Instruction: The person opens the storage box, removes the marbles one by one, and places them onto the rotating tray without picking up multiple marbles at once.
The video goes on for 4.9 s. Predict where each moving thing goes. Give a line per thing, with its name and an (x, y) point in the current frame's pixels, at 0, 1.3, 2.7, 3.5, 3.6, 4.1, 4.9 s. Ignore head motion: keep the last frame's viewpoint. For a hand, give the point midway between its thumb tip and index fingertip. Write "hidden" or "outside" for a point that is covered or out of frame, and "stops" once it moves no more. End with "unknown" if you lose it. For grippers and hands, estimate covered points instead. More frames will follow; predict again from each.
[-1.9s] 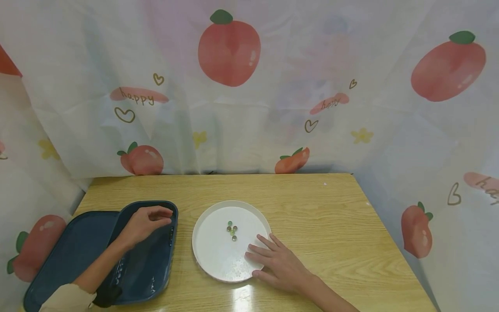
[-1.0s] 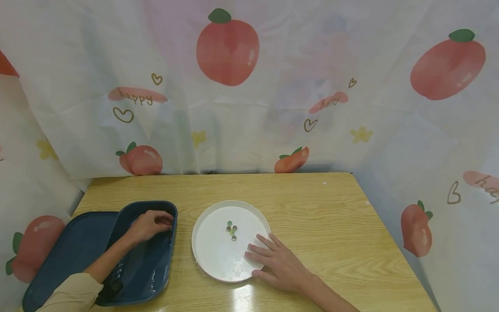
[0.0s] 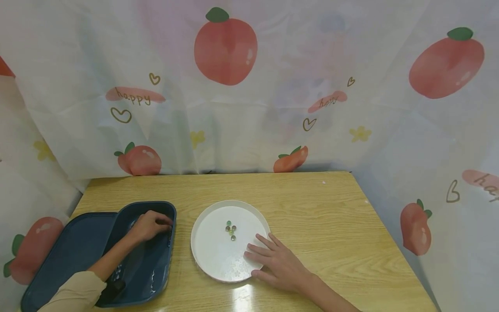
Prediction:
green glass marble: hidden (189, 205) (232, 211) (235, 218) (235, 218) (234, 221) (234, 223)
left hand: (182, 225) (198, 205) (242, 213) (244, 217) (244, 218) (244, 219) (240, 210)

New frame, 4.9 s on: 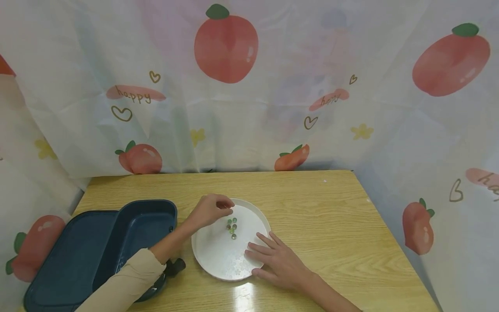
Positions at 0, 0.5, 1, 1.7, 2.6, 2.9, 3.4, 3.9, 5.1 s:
dark green glass marble: hidden hidden hidden hidden hidden hidden (165, 222) (175, 214) (227, 211)
left hand: (241, 208) (212, 202) (184, 215) (182, 224) (181, 228) (181, 228) (176, 222) (186, 213) (237, 211)

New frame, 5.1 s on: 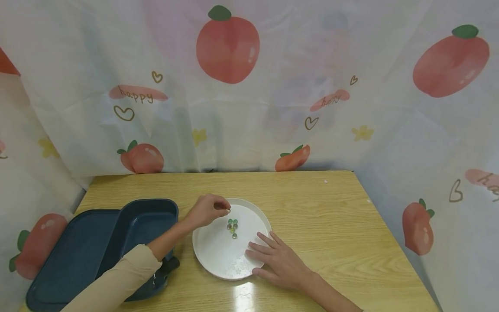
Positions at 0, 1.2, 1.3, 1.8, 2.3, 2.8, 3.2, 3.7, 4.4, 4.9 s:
left hand: (238, 211) (243, 215) (243, 215) (244, 215) (244, 213) (241, 205) (226, 199) (190, 207) (184, 224) (182, 231)

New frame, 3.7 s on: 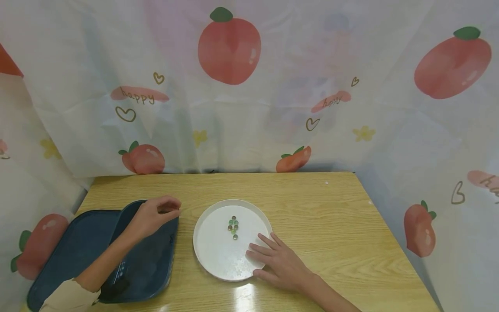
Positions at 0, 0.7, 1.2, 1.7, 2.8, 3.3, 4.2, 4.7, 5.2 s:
reddish-brown glass marble: hidden hidden hidden hidden (170, 211) (204, 206) (231, 211) stops
left hand: (191, 208) (185, 225) (183, 232) (182, 235) (180, 212) (212, 207) (240, 210) stops

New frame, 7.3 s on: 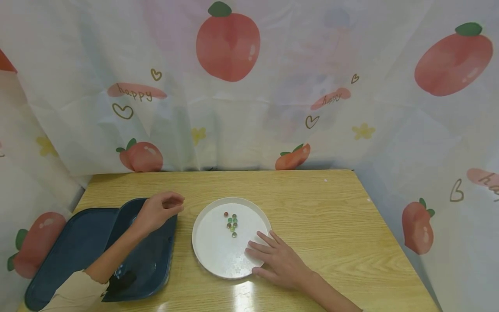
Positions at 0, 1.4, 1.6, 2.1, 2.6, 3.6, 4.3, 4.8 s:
bluish glass marble: hidden hidden hidden hidden (167, 218) (209, 210) (225, 216) (227, 219)
left hand: (194, 203) (181, 236) (181, 236) (180, 233) (179, 218) (219, 210) (233, 216) (236, 219)

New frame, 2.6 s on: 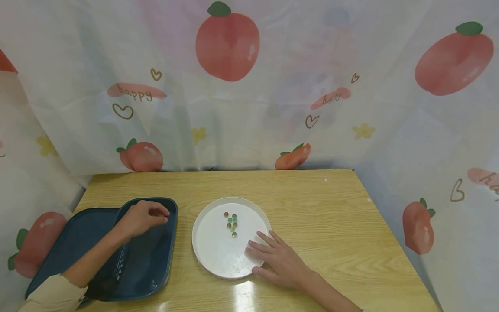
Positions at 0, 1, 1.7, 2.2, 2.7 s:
bluish glass marble: (167, 218) (209, 210) (225, 216) (226, 219) hidden
left hand: (179, 218) (219, 210) (233, 216) (235, 218) unknown

